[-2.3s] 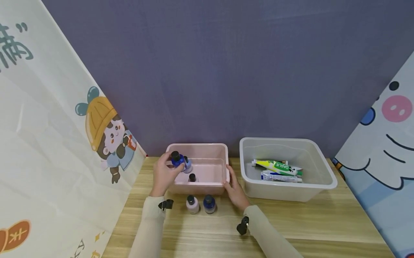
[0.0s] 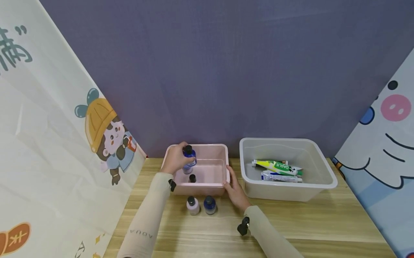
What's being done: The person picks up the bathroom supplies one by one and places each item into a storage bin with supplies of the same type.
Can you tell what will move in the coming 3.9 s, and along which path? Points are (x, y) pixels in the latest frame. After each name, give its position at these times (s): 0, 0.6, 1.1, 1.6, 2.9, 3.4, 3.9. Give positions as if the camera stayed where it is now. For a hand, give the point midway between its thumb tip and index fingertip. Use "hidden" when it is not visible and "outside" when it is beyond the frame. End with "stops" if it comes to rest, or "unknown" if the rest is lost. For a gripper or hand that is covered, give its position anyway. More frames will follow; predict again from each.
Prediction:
dark blue bottle with black cap: (190, 156) (192, 157) (194, 156) (195, 158) (197, 167) stops

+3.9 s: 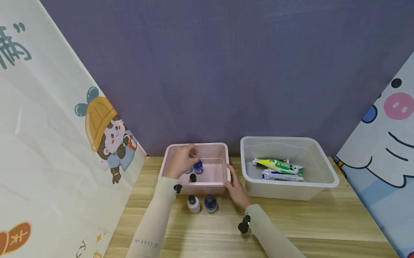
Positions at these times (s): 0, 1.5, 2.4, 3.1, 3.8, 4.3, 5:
left hand: (199, 156) (192, 197) (196, 204) stops

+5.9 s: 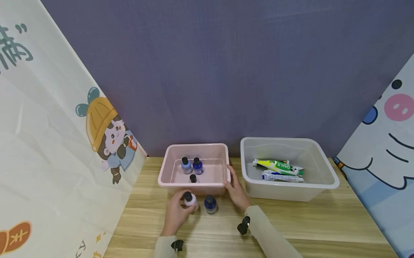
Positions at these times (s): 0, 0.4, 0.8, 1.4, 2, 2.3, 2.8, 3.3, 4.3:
pale pink bottle with black cap: (190, 201) (189, 199) (189, 197) (188, 195) (187, 193) (186, 191) (182, 187) (180, 184) (183, 173)
left hand: (195, 201) (193, 201) (192, 198) (191, 196) (191, 194) (189, 193) (185, 188) (183, 185) (185, 172)

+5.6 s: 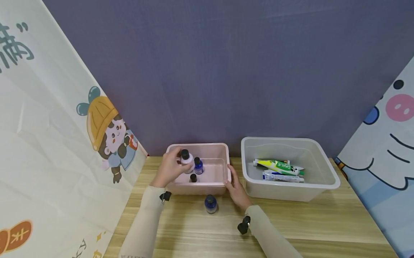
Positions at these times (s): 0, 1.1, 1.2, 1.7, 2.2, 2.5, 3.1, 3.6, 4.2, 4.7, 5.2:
pale pink bottle with black cap: (187, 160) (183, 155) (182, 155) (181, 157) (182, 159) (181, 163) (179, 173) stops
left hand: (191, 160) (187, 156) (186, 156) (184, 154) (185, 157) (182, 163) (180, 167) (180, 165) (188, 159) (191, 170) (192, 183)

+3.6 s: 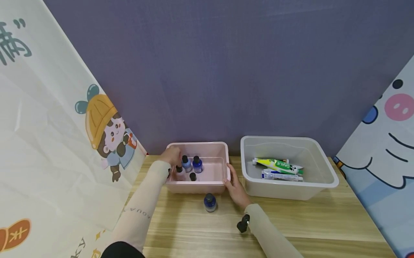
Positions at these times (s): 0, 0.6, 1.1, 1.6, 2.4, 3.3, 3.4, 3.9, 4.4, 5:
left hand: (180, 164) (188, 158) (190, 169) (192, 182) (208, 201) (213, 202) stops

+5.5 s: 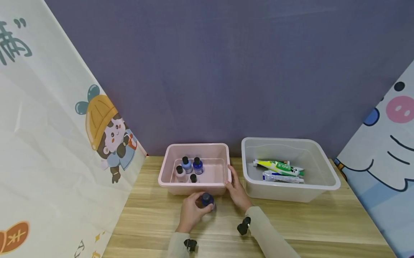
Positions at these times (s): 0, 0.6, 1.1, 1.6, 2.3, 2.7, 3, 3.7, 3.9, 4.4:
dark blue bottle with black cap: (208, 201) (205, 199) (205, 197) (204, 194) (202, 187) (201, 182) (199, 179) (197, 165) (197, 162) (201, 156)
left hand: (211, 201) (208, 198) (207, 195) (206, 192) (203, 183) (202, 179) (201, 174) (199, 161) (200, 158) (204, 152)

